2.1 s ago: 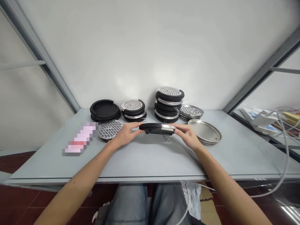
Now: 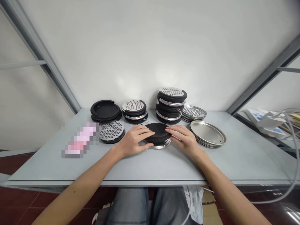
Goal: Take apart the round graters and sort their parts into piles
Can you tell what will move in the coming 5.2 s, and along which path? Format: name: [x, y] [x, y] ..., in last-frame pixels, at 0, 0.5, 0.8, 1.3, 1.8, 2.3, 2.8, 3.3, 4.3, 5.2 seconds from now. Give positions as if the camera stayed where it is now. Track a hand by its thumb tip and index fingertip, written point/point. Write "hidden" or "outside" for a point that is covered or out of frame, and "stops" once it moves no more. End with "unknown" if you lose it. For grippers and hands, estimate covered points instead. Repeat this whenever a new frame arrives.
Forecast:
black plastic round grater base: [156, 133] [155, 126] [118, 101] [107, 108] stops
left hand: [152, 144]/[156, 134] [144, 138]/[149, 134] [123, 117]/[124, 112] [118, 114]/[116, 110] [120, 113]/[118, 109] [119, 114]/[117, 110] [118, 112]/[116, 109] [118, 112]/[117, 108] [113, 116]/[112, 112] [120, 117]/[117, 107]
right hand: [170, 137]/[165, 130] [176, 132]/[174, 125] [180, 127]/[179, 121] [179, 128]/[175, 124] [176, 129]/[173, 126] [176, 129]/[173, 126] [176, 129]/[173, 127] [176, 129]/[172, 127] stops

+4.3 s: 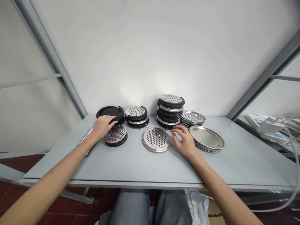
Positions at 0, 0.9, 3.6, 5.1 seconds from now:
left hand: [117, 121]/[116, 117] [123, 122]/[120, 113] [119, 116]/[110, 108] [102, 110]/[103, 108]
right hand: [174, 134]/[171, 132] [173, 135]/[170, 133] [172, 136]/[169, 134] [125, 123]/[120, 119]

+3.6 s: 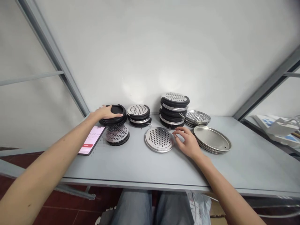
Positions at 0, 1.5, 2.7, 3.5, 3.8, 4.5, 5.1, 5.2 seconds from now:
left hand: [121, 114]/[112, 106] [104, 108]/[105, 106] [102, 108]/[104, 106] [103, 109]/[106, 109] [103, 110]/[106, 108] unknown
right hand: [176, 136]/[173, 134] [127, 122]/[122, 118] [117, 118]/[116, 119] [117, 118]/[117, 119] [118, 119]/[117, 120] [114, 118]/[117, 112] [124, 110]/[122, 109] [123, 110]/[122, 108]

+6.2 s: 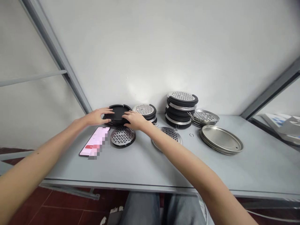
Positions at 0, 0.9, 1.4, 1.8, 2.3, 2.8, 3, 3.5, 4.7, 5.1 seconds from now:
left hand: [111, 120]/[114, 113] [113, 122]/[116, 117] [114, 123]/[116, 116] [135, 116]/[139, 113] [164, 155]/[165, 132] [163, 156]/[161, 128] [163, 154]/[162, 130] [166, 149]/[166, 133] [165, 151]/[167, 132] [164, 151]/[166, 134]
right hand: [124, 124]/[122, 117] [123, 118]/[122, 118] [124, 119]/[120, 116] [171, 114]/[166, 112] [173, 130]/[170, 128] [168, 154]/[163, 129] [169, 155]/[162, 129] [168, 145]/[164, 130] [167, 148]/[165, 132] [167, 151]/[163, 132]

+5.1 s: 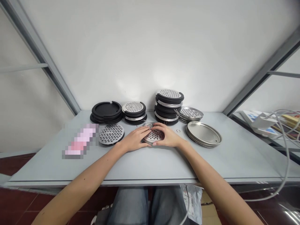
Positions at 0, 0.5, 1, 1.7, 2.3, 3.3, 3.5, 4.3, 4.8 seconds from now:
right hand: [153, 146]/[151, 129] [153, 149]/[149, 127] [152, 147]/[150, 126] [154, 132]/[152, 126] [154, 141]/[149, 132] [153, 142]/[150, 132] [158, 137]/[154, 130] [156, 138]/[152, 132] [155, 139]/[151, 133]

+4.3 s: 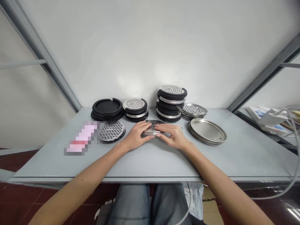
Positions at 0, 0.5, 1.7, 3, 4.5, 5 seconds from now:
perforated steel grater disc: [153, 128] [153, 128] [152, 128] [153, 127] [155, 135] [155, 132]
left hand: [154, 137]/[153, 124] [153, 139]/[153, 125] [152, 141]/[153, 127] [154, 136]/[152, 125] [153, 153]/[149, 122] [155, 150]/[150, 119]
right hand: [158, 135]/[153, 129] [157, 137]/[152, 130] [155, 140]/[151, 134] [160, 134]/[154, 127] [159, 151]/[156, 124] [160, 150]/[158, 118]

